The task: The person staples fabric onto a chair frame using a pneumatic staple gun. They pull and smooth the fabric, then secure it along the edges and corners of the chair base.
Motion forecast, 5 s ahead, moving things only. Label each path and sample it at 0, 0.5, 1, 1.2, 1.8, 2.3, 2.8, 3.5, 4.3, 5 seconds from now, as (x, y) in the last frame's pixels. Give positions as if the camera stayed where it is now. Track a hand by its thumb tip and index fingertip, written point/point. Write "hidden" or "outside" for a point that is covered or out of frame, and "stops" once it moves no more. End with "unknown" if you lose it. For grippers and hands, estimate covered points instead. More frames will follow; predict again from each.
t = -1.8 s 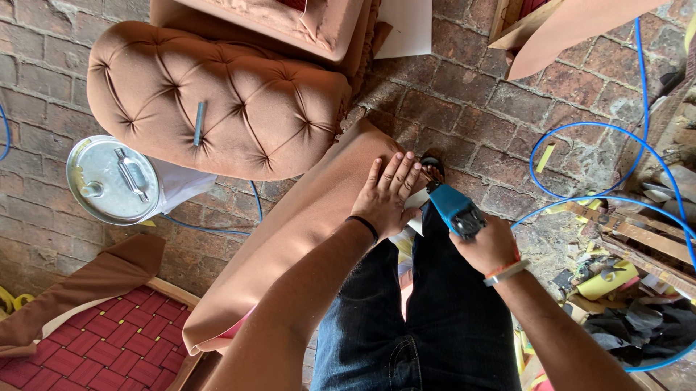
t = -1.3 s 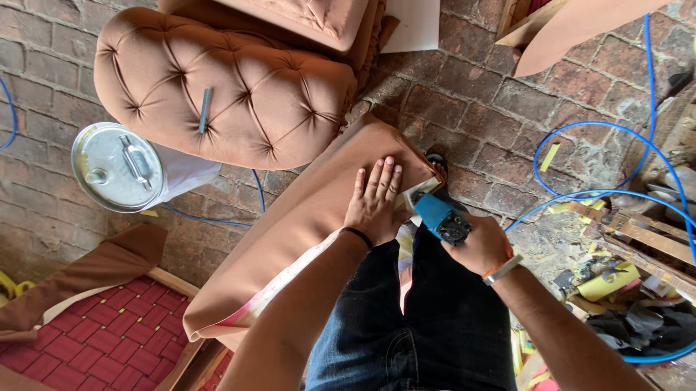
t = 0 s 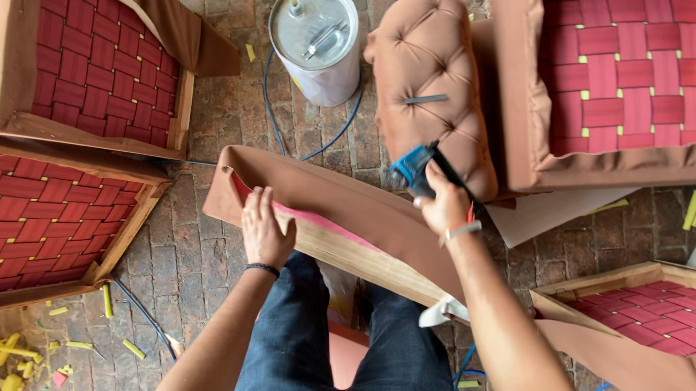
blue pneumatic staple gun: (422, 174) (457, 146) (438, 137) (438, 137) (438, 137) (438, 137) (438, 137) (438, 137) (438, 137) (467, 136)
wooden chair base covered in brown fabric: (348, 226) (332, 217) (338, 206) (335, 204) (337, 208) (331, 197) (311, 181) (325, 195) (333, 194) (345, 205)
left hand: (293, 220)/(267, 187) (258, 194)/(251, 183) (260, 202)/(257, 198) (257, 216)/(257, 211) (286, 194)/(284, 216) (278, 190)/(286, 207) (260, 206)/(267, 226) (272, 214)/(283, 230) (267, 223)/(272, 242) (266, 223)/(270, 242)
right hand: (417, 198)/(429, 162) (439, 165)/(462, 135) (263, 213)/(264, 166) (275, 194)/(261, 174) (263, 203)/(264, 207) (282, 157)/(272, 152) (262, 198)/(271, 197) (262, 198)/(271, 196) (273, 204)/(261, 183) (453, 164)/(498, 140)

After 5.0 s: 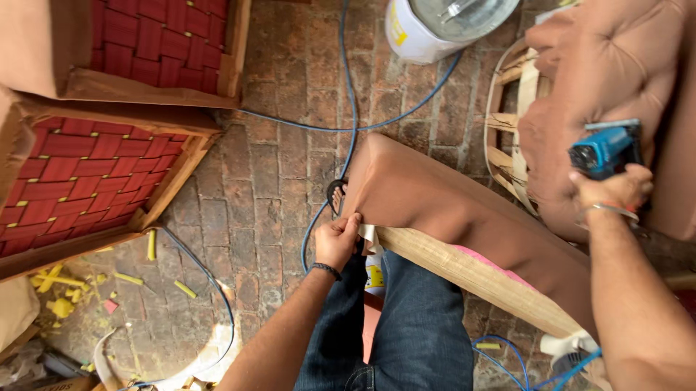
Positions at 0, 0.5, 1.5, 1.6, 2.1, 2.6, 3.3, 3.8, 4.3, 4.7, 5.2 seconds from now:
blue pneumatic staple gun: (609, 155) (510, 215) (390, 236) (395, 235) (387, 233) (492, 241) (589, 196) (570, 174) (593, 179) stops
wooden chair base covered in brown fabric: (473, 228) (457, 221) (470, 235) (473, 235) (476, 238) (481, 238) (473, 239) (474, 242) (475, 247) stops
left hand: (358, 215)/(359, 234) (363, 215)/(365, 234) (370, 215)/(371, 231) (367, 215)/(370, 231) (336, 229)/(342, 245) (354, 201)/(352, 189) (409, 243)/(418, 179) (368, 223)/(400, 176) (442, 234)/(448, 229) (449, 225)/(448, 225) (421, 251)/(422, 250)
right hand: (567, 173)/(632, 159) (503, 235)/(516, 209) (400, 251)/(403, 237) (403, 254)/(406, 240) (395, 247)/(400, 238) (475, 262)/(491, 260) (559, 208)/(560, 176) (540, 185)/(543, 153) (465, 270)/(484, 254) (460, 251)/(463, 241) (448, 266)/(443, 260)

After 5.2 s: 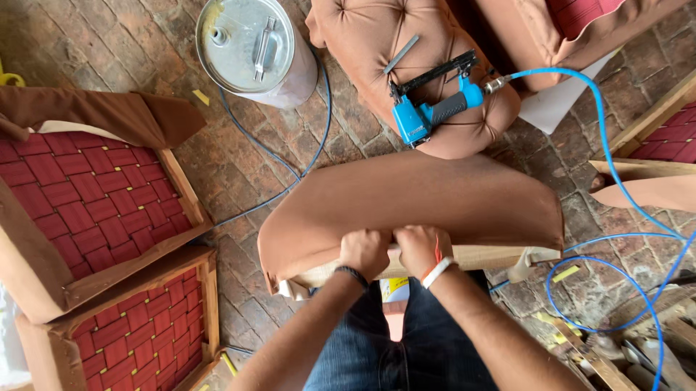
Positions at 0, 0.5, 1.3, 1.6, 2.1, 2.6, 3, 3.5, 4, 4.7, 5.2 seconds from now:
blue pneumatic staple gun: (435, 103) (435, 103) (435, 103) (435, 103) (435, 103) (435, 103) (424, 98) (454, 265) (427, 285) (420, 288) (415, 287)
wooden chair base covered in brown fabric: (411, 215) (429, 215) (435, 216) (436, 214) (434, 214) (431, 211) (411, 211) (425, 210) (429, 215) stops
left hand: (382, 245)/(386, 242) (407, 202)/(414, 188) (385, 245)/(403, 214) (382, 243)/(397, 212) (373, 240)/(397, 209) (368, 266)/(398, 250) (378, 262)/(409, 248) (383, 259)/(409, 243) (383, 261)/(415, 243) (376, 265)/(412, 243) (369, 270)/(408, 242)
right hand: (407, 243)/(401, 241) (397, 244)/(397, 245) (373, 259)/(371, 264) (371, 258)/(369, 262) (371, 257)/(370, 259) (404, 242)/(400, 244) (418, 125)/(418, 101) (434, 291)/(451, 277) (411, 300)/(422, 279) (402, 298)/(409, 284) (396, 298)/(405, 287)

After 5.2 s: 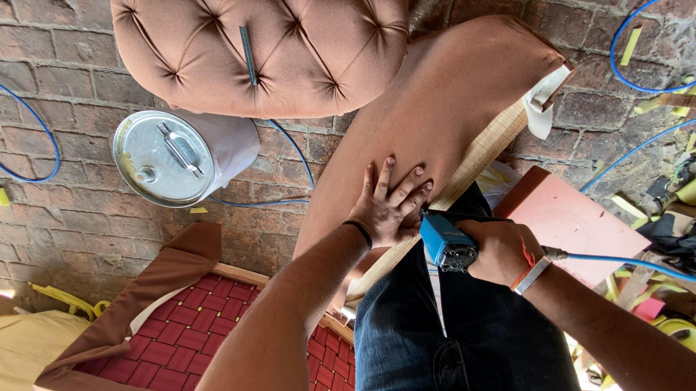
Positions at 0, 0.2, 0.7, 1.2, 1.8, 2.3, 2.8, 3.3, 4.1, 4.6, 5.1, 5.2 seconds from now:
blue pneumatic staple gun: (455, 239) (458, 237) (513, 163) (425, 145) (355, 191) (344, 187) (346, 182) (356, 172) (378, 131) (292, 256) (294, 286) (297, 286)
wooden chair base covered in brown fabric: (424, 152) (423, 150) (406, 160) (402, 189) stops
left hand: (418, 237)/(430, 187) (421, 238)/(430, 185) (419, 234)/(426, 184) (425, 192)/(370, 158) (367, 214)/(358, 194) (376, 211)/(346, 190) (378, 210)/(350, 190) (339, 195)/(329, 181) (349, 156)/(360, 145) (187, 155)/(178, 136) (139, 143)/(155, 120) (161, 146)/(178, 123)
right hand: (455, 249)/(456, 233) (460, 245)/(457, 227) (502, 166)/(499, 167) (431, 138)/(411, 140) (394, 142)/(381, 157) (375, 141)/(363, 159) (371, 143)/(365, 159) (373, 140)/(363, 158) (362, 79)/(371, 68) (332, 55)/(297, 77) (341, 97)/(289, 88) (341, 115)/(282, 96)

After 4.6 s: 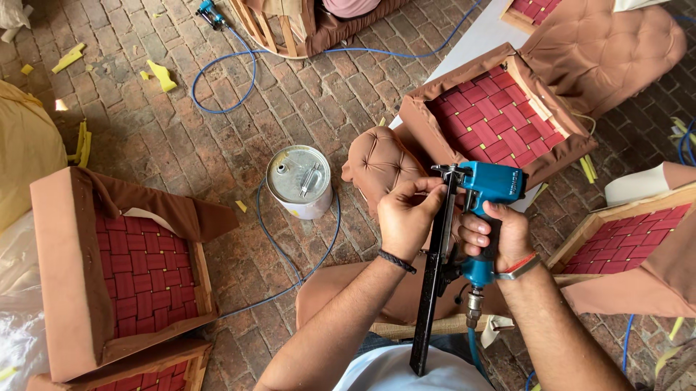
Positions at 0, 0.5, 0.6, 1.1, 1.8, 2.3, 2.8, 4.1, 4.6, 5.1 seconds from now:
blue pneumatic staple gun: (476, 215) (479, 216) (479, 216) (472, 219) (465, 226) (467, 228) (464, 232) (460, 251) (458, 245) (462, 238)
strip of metal staples: hidden hidden hidden hidden hidden hidden hidden (419, 197) (452, 217) hidden
left hand: (440, 186)/(438, 181) (438, 174)/(443, 175) (435, 179)/(442, 180) (426, 185)/(422, 185) (420, 193)/(416, 192) (422, 196)/(418, 196) (432, 207)/(431, 204) (411, 212)/(410, 200) (439, 237)/(437, 227) (408, 256)/(414, 256)
right hand: (489, 203)/(462, 201) (492, 209)/(462, 201) (490, 211)/(459, 200) (470, 220)/(454, 207) (467, 227)/(452, 218) (459, 230)/(450, 218) (460, 234)/(450, 224) (474, 246)/(456, 239) (469, 245)/(450, 235) (474, 242)/(461, 234)

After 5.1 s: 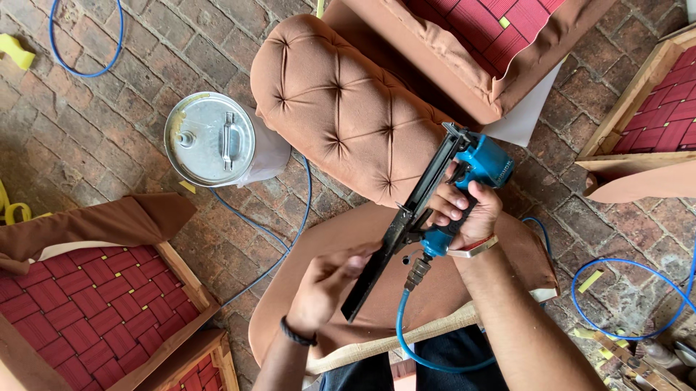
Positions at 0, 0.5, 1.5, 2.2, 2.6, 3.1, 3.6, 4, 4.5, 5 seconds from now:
blue pneumatic staple gun: (452, 190) (412, 200) (381, 139) stops
wooden chair base covered in brown fabric: (400, 285) (400, 285) (386, 276) (380, 267) (389, 265) (383, 270) (386, 268) (388, 266) stops
left hand: (368, 253)/(383, 239) (360, 214)/(392, 229) (407, 255)/(388, 229) (431, 250)/(432, 250) (446, 254)/(440, 244) (447, 262)/(444, 253) (447, 252)/(437, 248) (466, 285)/(441, 255) (462, 288)/(441, 259) (398, 227)/(398, 207)
right hand: (476, 184)/(453, 173) (423, 202)/(408, 204) (452, 213)/(447, 198) (476, 244)/(464, 238) (455, 277)/(457, 239) (467, 249)/(458, 240) (454, 249)/(456, 240) (467, 285)/(461, 250) (471, 288)/(460, 254) (468, 289)/(466, 270)

